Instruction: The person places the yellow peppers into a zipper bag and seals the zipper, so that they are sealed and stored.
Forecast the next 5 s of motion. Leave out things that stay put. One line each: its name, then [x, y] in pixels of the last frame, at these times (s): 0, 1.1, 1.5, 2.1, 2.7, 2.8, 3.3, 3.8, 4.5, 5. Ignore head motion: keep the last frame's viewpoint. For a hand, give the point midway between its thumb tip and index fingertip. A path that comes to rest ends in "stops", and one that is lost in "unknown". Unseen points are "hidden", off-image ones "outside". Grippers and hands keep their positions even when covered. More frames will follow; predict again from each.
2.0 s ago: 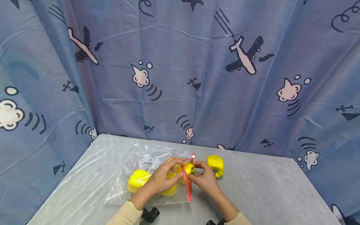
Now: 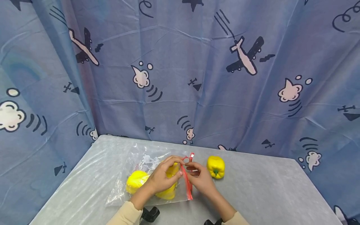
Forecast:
yellow bell pepper: [216, 167] [215, 166] [214, 166] [215, 166] [209, 168] [207, 168] [200, 172] [194, 171] [189, 172] [182, 171]
right hand: [191, 169] [216, 157] [218, 159] [219, 162] [216, 162] [215, 162] [207, 166] [201, 167] [198, 168] [194, 169]

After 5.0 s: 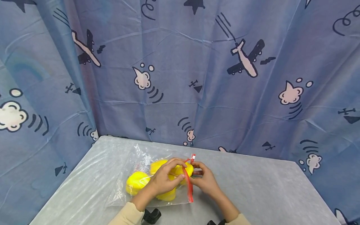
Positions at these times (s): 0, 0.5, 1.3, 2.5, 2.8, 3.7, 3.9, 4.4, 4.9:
clear zipper bag with red seal: [154, 176] [154, 176] [154, 176] [155, 176] [155, 176] [161, 180] stops
yellow bell pepper: [182, 173] [179, 172] [177, 172] stops
left hand: [192, 171] [192, 171] [191, 171] [191, 171] [192, 171] [193, 147] [193, 145] [196, 149] [195, 149]
right hand: [194, 170] [193, 170] [192, 170] [191, 171] [195, 170] [203, 157] [202, 155] [200, 155] [198, 154]

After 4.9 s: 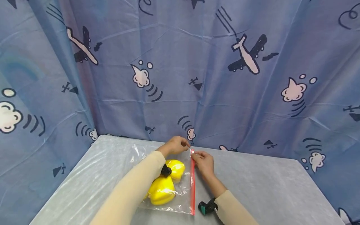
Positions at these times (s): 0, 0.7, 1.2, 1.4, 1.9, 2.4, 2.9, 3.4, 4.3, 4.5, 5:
left hand: [195, 148] [197, 151] [197, 150] [196, 150] [196, 148] [199, 149] [198, 148] [197, 146] [194, 142] [194, 140] [194, 139]
right hand: [199, 153] [198, 153] [198, 154] [198, 154] [198, 152] [198, 151] [198, 152] [197, 162] [197, 179] [199, 187] [200, 207]

